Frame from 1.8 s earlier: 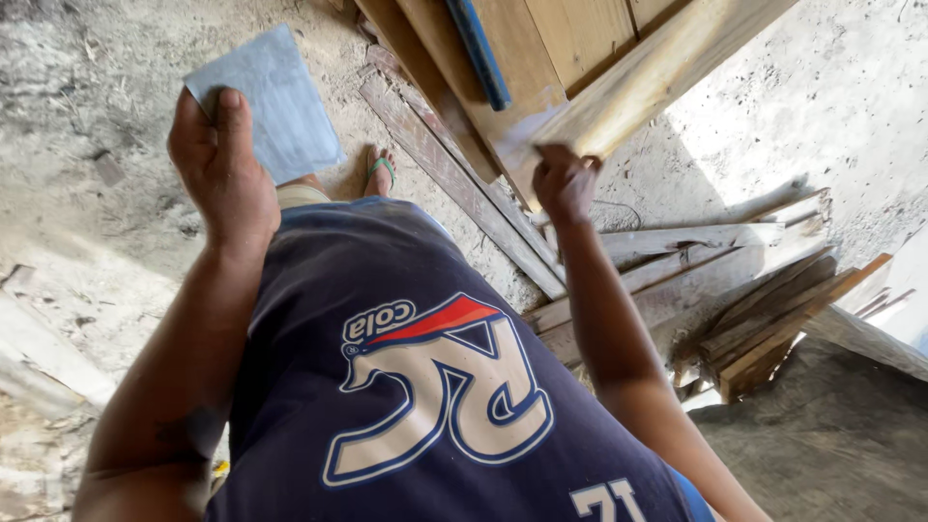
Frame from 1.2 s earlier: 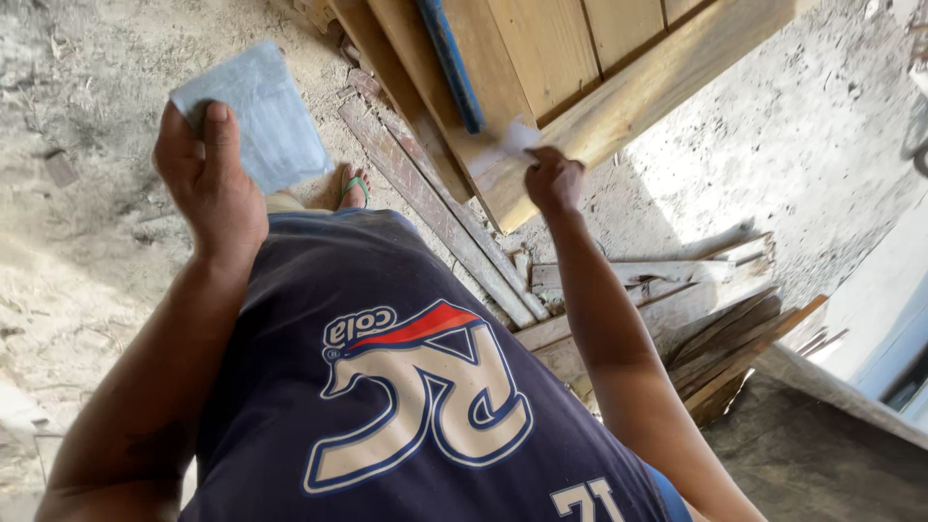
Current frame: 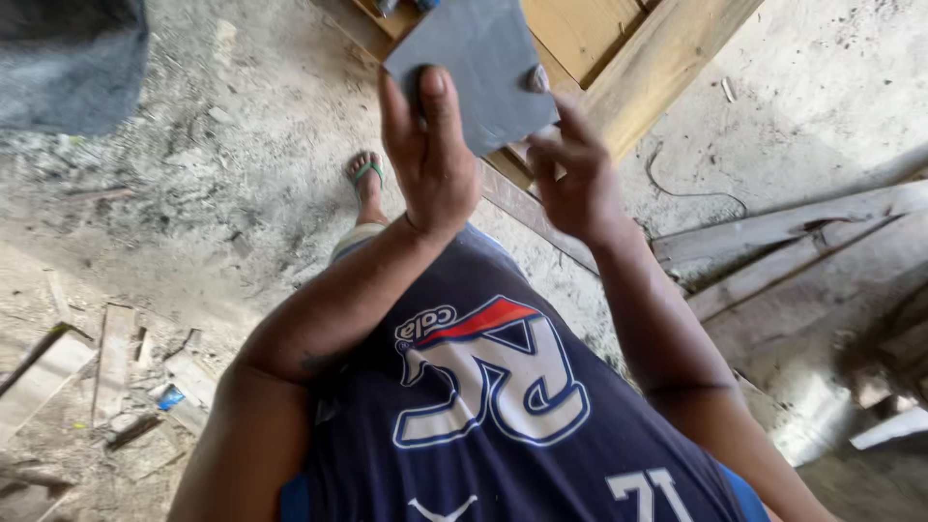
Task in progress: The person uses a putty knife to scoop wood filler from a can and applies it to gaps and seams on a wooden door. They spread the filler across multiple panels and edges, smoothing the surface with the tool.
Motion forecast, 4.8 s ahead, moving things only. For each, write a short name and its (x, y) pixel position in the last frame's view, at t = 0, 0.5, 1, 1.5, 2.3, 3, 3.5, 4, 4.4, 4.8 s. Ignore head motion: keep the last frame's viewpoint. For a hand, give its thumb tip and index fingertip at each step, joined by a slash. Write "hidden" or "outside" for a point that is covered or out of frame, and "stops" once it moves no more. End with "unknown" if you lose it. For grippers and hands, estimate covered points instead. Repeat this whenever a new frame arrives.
large square metal scraper blade: (476, 70) (531, 85) (677, 183) (554, 12) outside outside (457, 30) (494, 55) (552, 6) outside
small metal putty knife blade: (542, 139) (619, 164) (606, 239) (609, 256) (443, 182) (429, 167) (488, 197) (502, 106) (453, 175) (473, 161)
left hand: (432, 93)/(438, 55) (493, 90)/(482, 42) (660, 126)/(671, 128) outside outside outside outside (512, 32)/(525, 47) outside outside
right hand: (542, 158)/(535, 125) (628, 176)/(620, 160) (648, 178)/(630, 182) (624, 209)/(605, 215) (481, 166)/(510, 176) (468, 155)/(481, 146) (520, 202)/(525, 193) (503, 115)/(507, 113) (471, 168)/(480, 160) (486, 171)/(485, 176)

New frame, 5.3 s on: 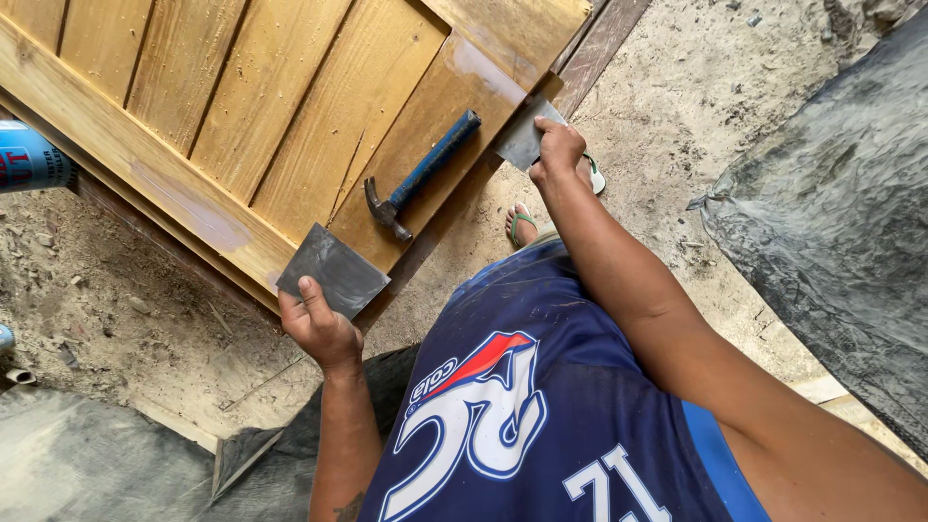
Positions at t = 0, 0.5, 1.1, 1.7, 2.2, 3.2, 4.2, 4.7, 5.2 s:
large square metal scraper blade: (334, 274) (342, 277) (350, 278) (346, 268) (293, 288) (246, 358) (486, 482) (617, 416) (593, 407)
small metal putty knife blade: (529, 133) (528, 113) (541, 91) (593, 49) (331, 254) (260, 225) (285, 165) (303, 190) (321, 169)
left hand: (302, 277)/(306, 259) (312, 280)/(317, 265) (320, 284)/(323, 264) (322, 277)/(320, 257) (277, 299)/(259, 277) (229, 379)/(228, 357) (414, 428)/(413, 425) (545, 385)/(547, 385) (590, 422)/(583, 422)
right hand: (538, 116)/(544, 119) (542, 91)/(544, 90) (561, 63)/(557, 66) (608, 44)/(615, 18) (379, 275)/(337, 275) (244, 206)/(233, 201) (282, 164)/(272, 167) (297, 183)/(309, 194) (343, 166)/(347, 180)

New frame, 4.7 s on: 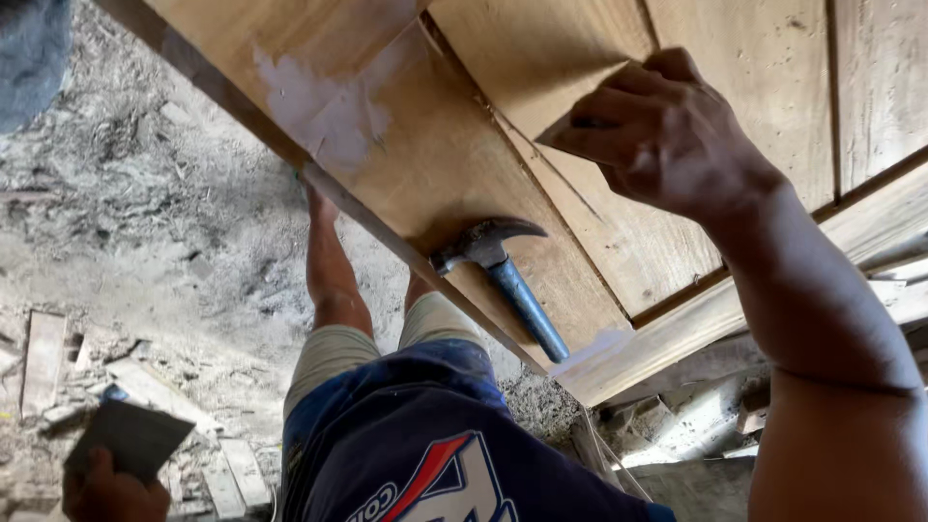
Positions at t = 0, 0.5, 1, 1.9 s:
large square metal scraper blade: (130, 442) (141, 435) (84, 391) hidden
small metal putty knife blade: (568, 130) (570, 129) (538, 210) hidden
left hand: (116, 313)/(116, 309) (112, 446)/(102, 431) (81, 419)/(48, 399) unknown
right hand: (585, 127)/(557, 139) (560, 175)/(536, 170) (567, 235)/(519, 235) unknown

